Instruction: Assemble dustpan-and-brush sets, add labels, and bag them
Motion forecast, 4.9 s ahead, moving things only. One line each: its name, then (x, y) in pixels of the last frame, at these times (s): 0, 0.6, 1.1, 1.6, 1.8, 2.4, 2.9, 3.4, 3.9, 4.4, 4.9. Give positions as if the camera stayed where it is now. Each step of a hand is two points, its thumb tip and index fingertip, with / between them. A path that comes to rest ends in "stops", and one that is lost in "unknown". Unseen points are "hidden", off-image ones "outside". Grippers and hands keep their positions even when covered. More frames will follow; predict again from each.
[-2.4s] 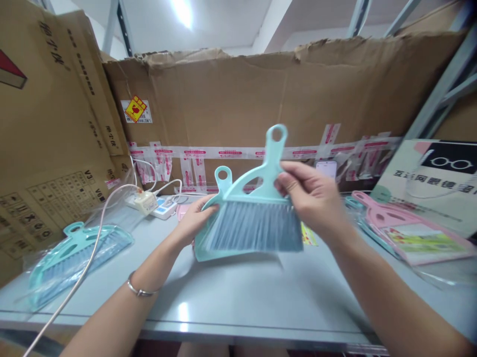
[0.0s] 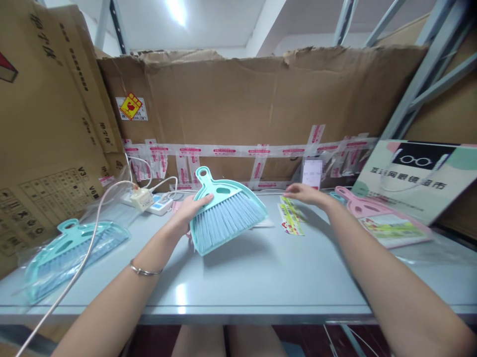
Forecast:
teal dustpan: (225, 212) (222, 206) (222, 204) (221, 201) (221, 197) (236, 197) (234, 200) (247, 211) (243, 222) (247, 214) (249, 204)
teal hand brush: (224, 206) (221, 200) (218, 197) (218, 195) (216, 191) (231, 191) (229, 193) (240, 205) (238, 215) (244, 207) (246, 199)
yellow-green label card: (291, 219) (289, 213) (229, 210) (232, 205) (225, 196) (237, 191) (239, 189) (262, 202) (250, 217) (255, 216) (259, 207)
clear plastic bag: (108, 211) (108, 211) (108, 211) (108, 211) (108, 211) (109, 202) (112, 168) (210, 174) (240, 204) (241, 197) (242, 195)
left hand: (217, 196)/(214, 200) (214, 191)/(210, 196) (216, 193)/(215, 193) (227, 204)/(220, 190) (222, 199)/(216, 187) (119, 164)/(111, 167) (105, 157)/(98, 161) (183, 175)/(185, 180) (229, 188)/(227, 193) (239, 207)/(236, 214) (216, 190)/(225, 194)
right hand: (280, 195)/(285, 192) (286, 201)/(293, 197) (231, 193)/(241, 191) (234, 191)/(246, 188) (242, 189)/(253, 183) (244, 194)/(242, 191) (244, 194)/(243, 192) (257, 203)/(252, 199) (247, 214)/(246, 211) (250, 214)/(249, 204) (256, 209)/(258, 200)

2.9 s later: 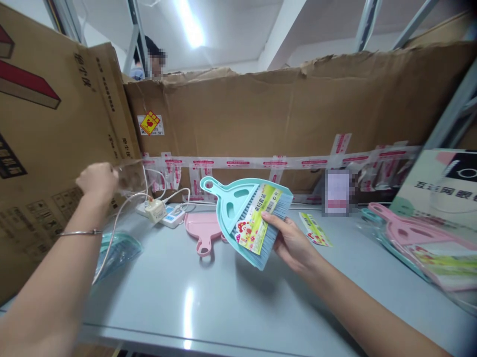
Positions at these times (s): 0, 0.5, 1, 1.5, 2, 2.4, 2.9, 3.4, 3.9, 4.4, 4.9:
teal dustpan: (248, 218) (264, 232) (259, 244) (263, 234) (266, 223) (272, 222) (257, 228) (249, 235) (255, 238) (251, 238) (245, 215)
teal hand brush: (243, 210) (256, 225) (253, 235) (260, 226) (262, 217) (268, 217) (255, 223) (248, 230) (254, 233) (251, 232) (245, 209)
yellow-green label card: (256, 218) (276, 233) (261, 243) (266, 242) (271, 233) (273, 230) (257, 231) (250, 236) (255, 242) (255, 241) (250, 222)
clear plastic bag: (130, 180) (224, 188) (258, 223) (259, 215) (260, 213) (272, 221) (259, 231) (252, 247) (255, 250) (252, 243) (247, 219)
left hand: (124, 171)/(118, 174) (196, 189)/(198, 194) (243, 204)/(240, 209) (254, 226)/(250, 234) (229, 206)/(238, 209) (256, 240)/(261, 240) (240, 245)/(247, 243) (226, 247)/(232, 249) (225, 239)/(223, 225) (237, 252)/(228, 245) (228, 235)/(224, 236)
right hand: (260, 212)/(259, 209) (275, 224)/(268, 218) (263, 235)/(262, 231) (267, 235)/(265, 222) (273, 229)/(275, 218) (274, 228)/(279, 223) (269, 236)/(267, 230) (288, 268)/(287, 230) (295, 261)/(283, 256) (297, 264)/(285, 256) (280, 228)/(281, 207)

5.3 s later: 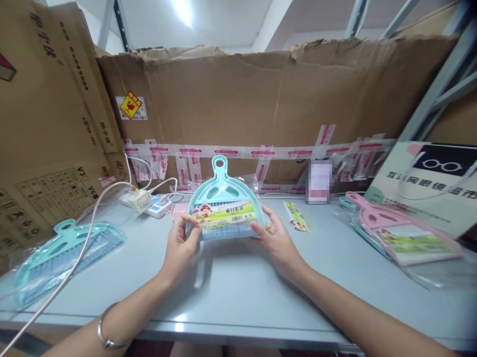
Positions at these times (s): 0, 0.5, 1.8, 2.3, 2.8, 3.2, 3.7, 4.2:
teal dustpan: (225, 203) (227, 206) (398, 224) (405, 229) stops
teal hand brush: (224, 198) (226, 201) (394, 218) (400, 223) stops
yellow-green label card: (225, 213) (227, 214) (412, 234) (418, 235) stops
clear plastic bag: (225, 206) (227, 208) (403, 230) (409, 233) stops
pink dustpan: (180, 210) (180, 210) (180, 210) (198, 213) (195, 214) (179, 201) (189, 242) (196, 246)
pink hand brush with white bristles: hidden hidden (245, 221) (245, 221) (245, 221) (245, 221) (244, 220) (262, 190)
left hand: (205, 224)/(198, 227) (209, 223)/(196, 230) (202, 218)/(199, 213) (192, 223)/(190, 218) (188, 223)/(186, 219) (131, 172)/(115, 180) (183, 177)/(191, 173) (182, 174)/(195, 183)
right hand: (251, 221)/(257, 204) (249, 218)/(249, 217) (422, 230)/(457, 235) (462, 223)/(473, 237) outside (273, 204)/(269, 205) (238, 222)/(233, 221) (255, 182)/(264, 181)

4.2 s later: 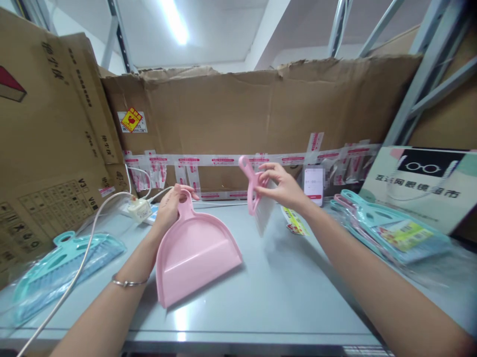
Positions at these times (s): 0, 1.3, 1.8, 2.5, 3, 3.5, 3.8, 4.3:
pink dustpan: (195, 253) (227, 255) (228, 251) (224, 235) (221, 232) (219, 223) (221, 222) (221, 217)
pink hand brush with white bristles: (257, 196) (226, 244) (227, 243) (223, 227) (220, 224) (217, 216) (217, 213) (217, 209)
yellow-green label card: (293, 221) (293, 221) (293, 221) (293, 220) (295, 220) (245, 212) (224, 226) (225, 220)
left hand: (182, 183)/(194, 191) (227, 220)/(227, 222) (229, 218)/(227, 221) (218, 213)/(219, 212) (214, 210)/(216, 212) (214, 207)/(214, 211) (217, 206)/(216, 208) (221, 218)/(216, 203)
right hand: (251, 189)/(259, 188) (229, 221)/(233, 212) (229, 222)/(224, 224) (288, 207)/(290, 206) (282, 204)/(286, 202) (242, 214)/(250, 210) (233, 215)/(243, 215) (250, 211)/(268, 213)

